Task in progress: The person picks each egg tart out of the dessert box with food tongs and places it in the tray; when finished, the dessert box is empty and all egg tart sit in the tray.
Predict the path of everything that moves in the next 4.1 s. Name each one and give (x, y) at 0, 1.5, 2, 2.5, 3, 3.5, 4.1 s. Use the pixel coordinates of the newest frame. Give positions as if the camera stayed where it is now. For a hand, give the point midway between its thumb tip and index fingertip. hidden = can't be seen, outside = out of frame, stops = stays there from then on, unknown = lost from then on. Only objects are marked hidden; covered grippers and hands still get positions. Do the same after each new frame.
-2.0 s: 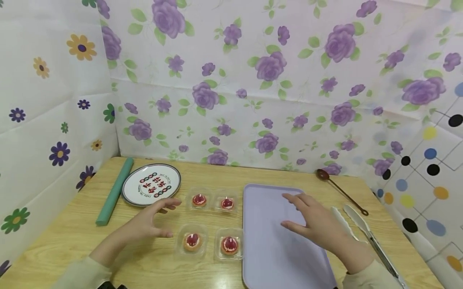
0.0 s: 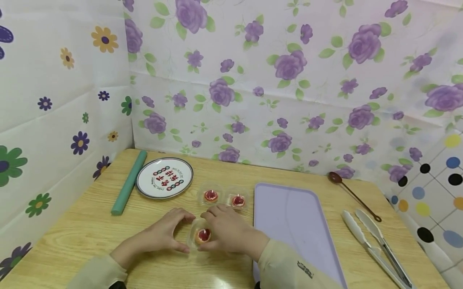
clear plastic dessert box lid: (203, 234) (204, 232) (205, 227) (219, 229) (213, 263) (202, 280) (202, 283)
right hand: (198, 228) (196, 224) (199, 220) (208, 224) (206, 247) (202, 270) (205, 275)

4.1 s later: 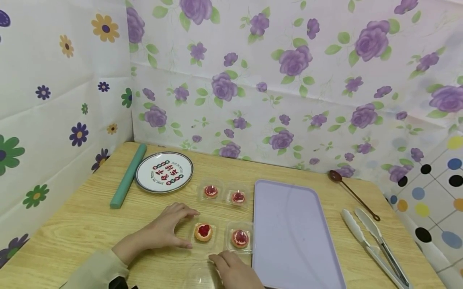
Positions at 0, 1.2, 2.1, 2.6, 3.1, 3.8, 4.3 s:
clear plastic dessert box lid: (202, 279) (203, 280) (195, 279) (192, 277) stops
left hand: (195, 226) (196, 225) (196, 225) (206, 221) (227, 228) (229, 234) (229, 234)
right hand: (205, 271) (211, 273) (199, 273) (219, 255) (238, 233) (236, 227) (233, 230)

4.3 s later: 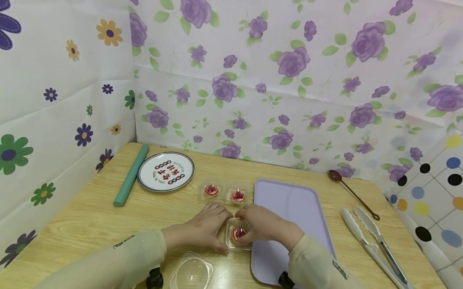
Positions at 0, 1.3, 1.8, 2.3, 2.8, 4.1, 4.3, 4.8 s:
clear plastic dessert box lid: (239, 233) (239, 225) (234, 219) (234, 222) (235, 227) (236, 267) (234, 273) (229, 273)
left hand: (228, 231) (226, 227) (229, 219) (233, 219) (233, 224) (228, 262) (227, 268) (223, 267)
right hand: (233, 228) (234, 216) (237, 213) (239, 217) (241, 222) (239, 263) (237, 268) (233, 268)

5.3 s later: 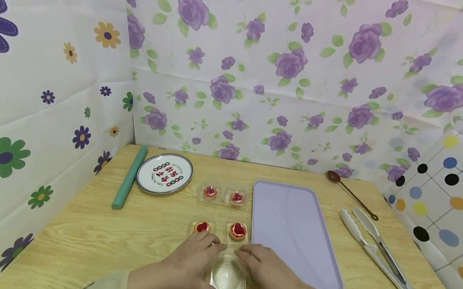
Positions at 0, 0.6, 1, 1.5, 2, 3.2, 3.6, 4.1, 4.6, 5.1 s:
clear plastic dessert box lid: (210, 191) (210, 191) (210, 191) (210, 191) (210, 191) (207, 189) (207, 185) (216, 181) (226, 174) (214, 173)
left hand: (221, 263) (215, 221) (208, 196) (203, 185) (201, 187) (202, 190) (203, 187) (203, 186) (203, 185) (212, 175)
right hand: (233, 266) (241, 240) (235, 217) (224, 188) (210, 184) (200, 185) (203, 181) (212, 179) (218, 170) (221, 169)

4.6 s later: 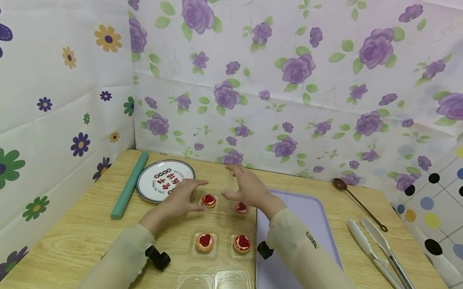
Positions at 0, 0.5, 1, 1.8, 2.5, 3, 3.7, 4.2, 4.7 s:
clear plastic dessert box lid: (230, 183) (218, 181) stops
left hand: (206, 193) (215, 183) (217, 177) (215, 174) (215, 176) (220, 163) (229, 183) (229, 198) (230, 200)
right hand: (222, 178) (225, 177) (227, 174) (225, 174) (223, 178) (229, 169) (240, 185) (239, 198) (235, 200)

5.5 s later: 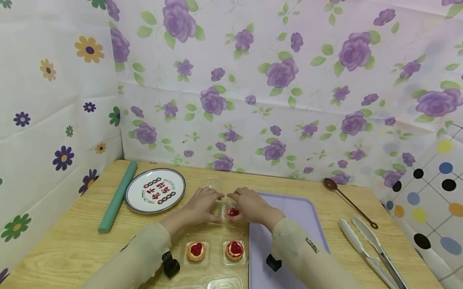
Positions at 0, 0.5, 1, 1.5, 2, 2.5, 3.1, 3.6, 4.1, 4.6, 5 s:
clear plastic dessert box lid: (232, 210) (232, 206) (234, 198) (244, 189) (245, 183) (243, 183) (241, 190) stops
right hand: (225, 205) (225, 203) (228, 197) (237, 186) (241, 177) (240, 178) (241, 184) (240, 187) (242, 185) stops

